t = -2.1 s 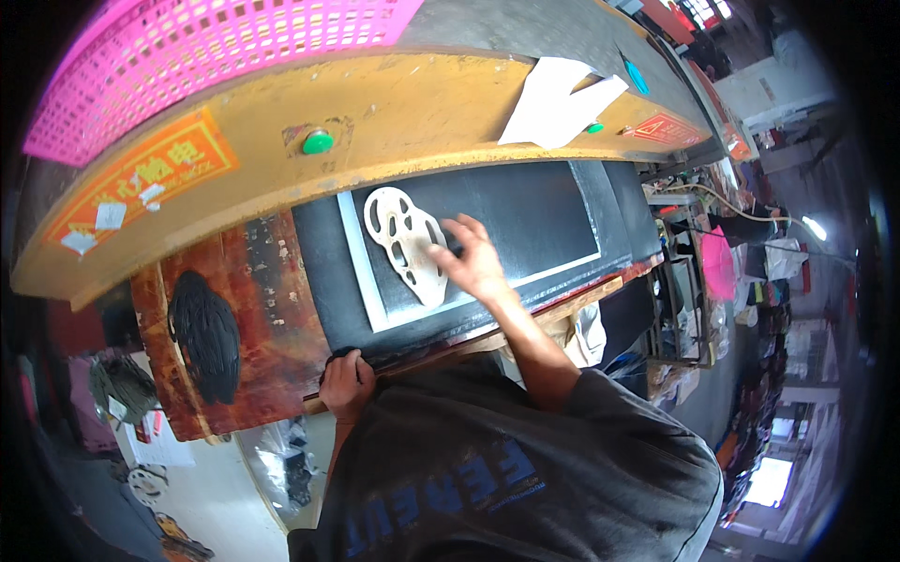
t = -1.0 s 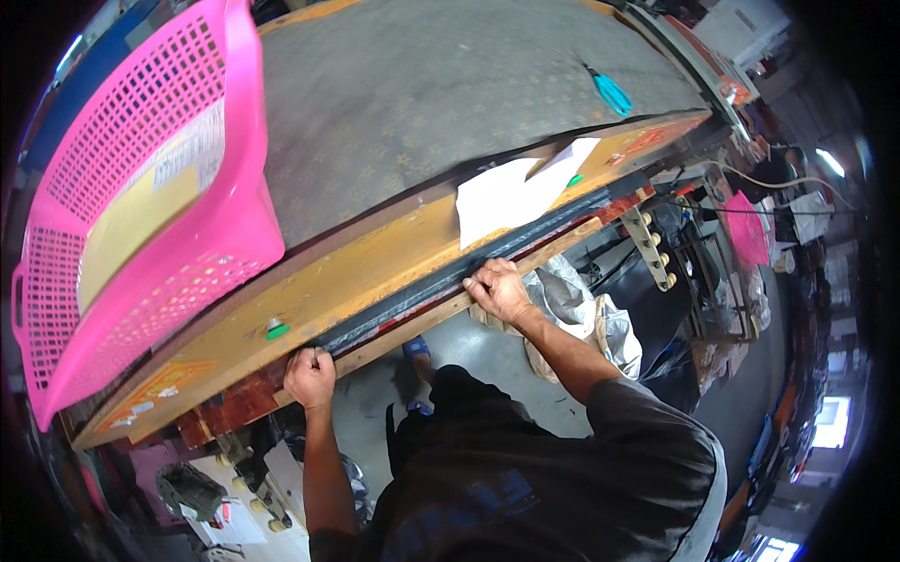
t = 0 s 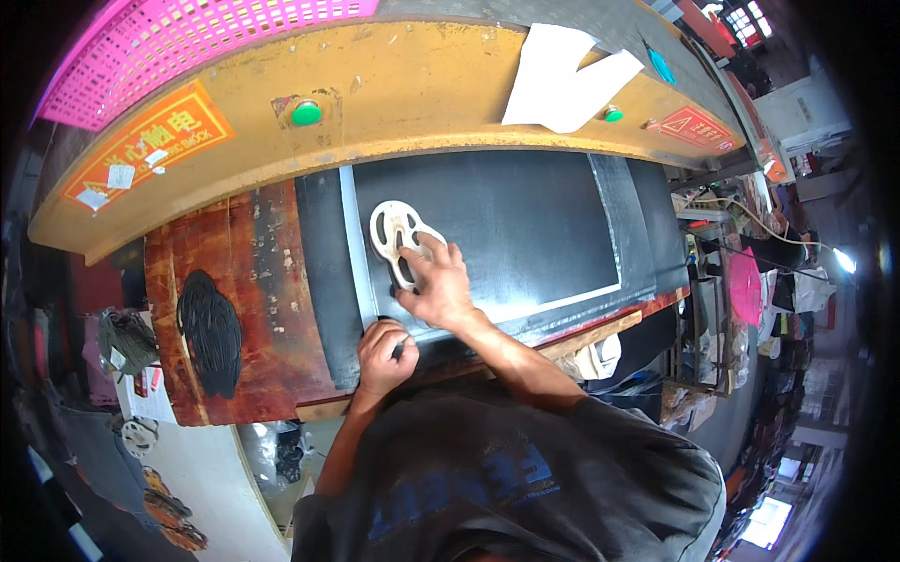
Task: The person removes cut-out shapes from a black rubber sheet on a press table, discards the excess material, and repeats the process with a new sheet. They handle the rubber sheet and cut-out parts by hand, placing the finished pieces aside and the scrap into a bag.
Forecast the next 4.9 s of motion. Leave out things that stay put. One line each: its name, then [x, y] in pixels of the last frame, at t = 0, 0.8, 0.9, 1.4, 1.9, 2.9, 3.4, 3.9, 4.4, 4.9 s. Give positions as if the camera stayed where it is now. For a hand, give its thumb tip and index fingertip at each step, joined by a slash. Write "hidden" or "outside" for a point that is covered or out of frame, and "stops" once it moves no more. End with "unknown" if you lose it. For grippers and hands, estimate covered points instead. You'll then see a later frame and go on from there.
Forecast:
cream shoe-shaped cutting die: [406, 249] [461, 268] [472, 262] [503, 287] [511, 319] [511, 319] [511, 319] [498, 295] [479, 277] [466, 200]
red-brown sliding press table: [422, 274] [422, 274] [422, 274] [422, 274] [422, 274] [422, 274] [422, 274] [422, 274] [422, 274] [448, 227]
black rubber sheet: [485, 232] [485, 232] [485, 232] [485, 232] [485, 232] [485, 232] [485, 232] [485, 232] [485, 232] [472, 190]
black rubber cut-out with holes: hidden [412, 290] [402, 296] [410, 294] [522, 143] [201, 303] hidden hidden hidden hidden
left hand: [408, 337]/[406, 335] [404, 299]/[417, 304] [386, 314]/[400, 319] [387, 302]/[420, 306] [427, 326]/[416, 338] [402, 388]/[399, 395] [395, 397]/[393, 400] [437, 364]/[431, 368] [432, 364]/[425, 373] [422, 266]/[419, 262]
right hand: [404, 295]/[405, 251] [456, 275]/[447, 244] [464, 270]/[458, 238] [486, 331]/[486, 288] [534, 133]/[526, 134] [179, 275]/[185, 265] [357, 413]/[340, 398] [478, 318]/[484, 281] [471, 291]/[485, 261] [594, 168]/[616, 163]

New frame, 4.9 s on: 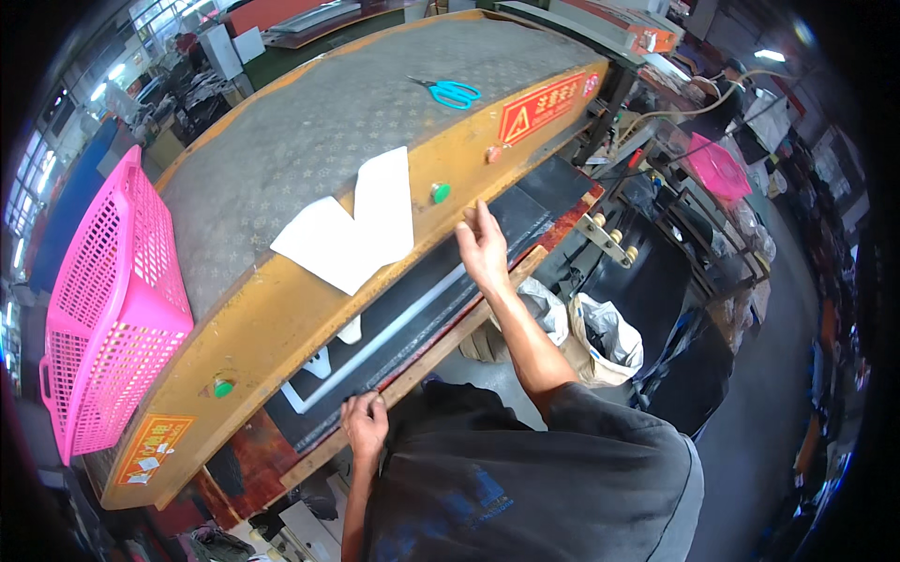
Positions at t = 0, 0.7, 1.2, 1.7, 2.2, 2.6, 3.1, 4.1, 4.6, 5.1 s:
cream shoe-shaped cutting die: [349, 330] [349, 330] [349, 330] [440, 400] [469, 381] [460, 369] [515, 384] stops
red-brown sliding press table: [401, 337] [394, 348] [405, 377] [428, 388] [428, 388] [428, 388] [448, 358] [467, 378] [483, 378] [541, 336]
black rubber sheet: [382, 312] [399, 323] [410, 330] [438, 356] [438, 356] [438, 356] [454, 356] [466, 371] [472, 378] [489, 392]
left hand: [376, 397]/[375, 394] [353, 373]/[352, 379] [367, 412]/[386, 421] [462, 446]/[453, 460] [476, 445]/[463, 443] [470, 444]/[463, 440] [512, 436]/[507, 434] [494, 435]/[490, 445] [519, 466]/[512, 474] [537, 496]/[520, 493]
right hand: [461, 224]/[482, 199] [421, 312]/[430, 309] [394, 384]/[382, 343] [454, 398]/[432, 371] [486, 389]/[466, 363] [478, 403]/[463, 384] [544, 371]/[541, 347] [548, 387]/[547, 383] [580, 423]/[578, 418] [690, 173]/[686, 178]

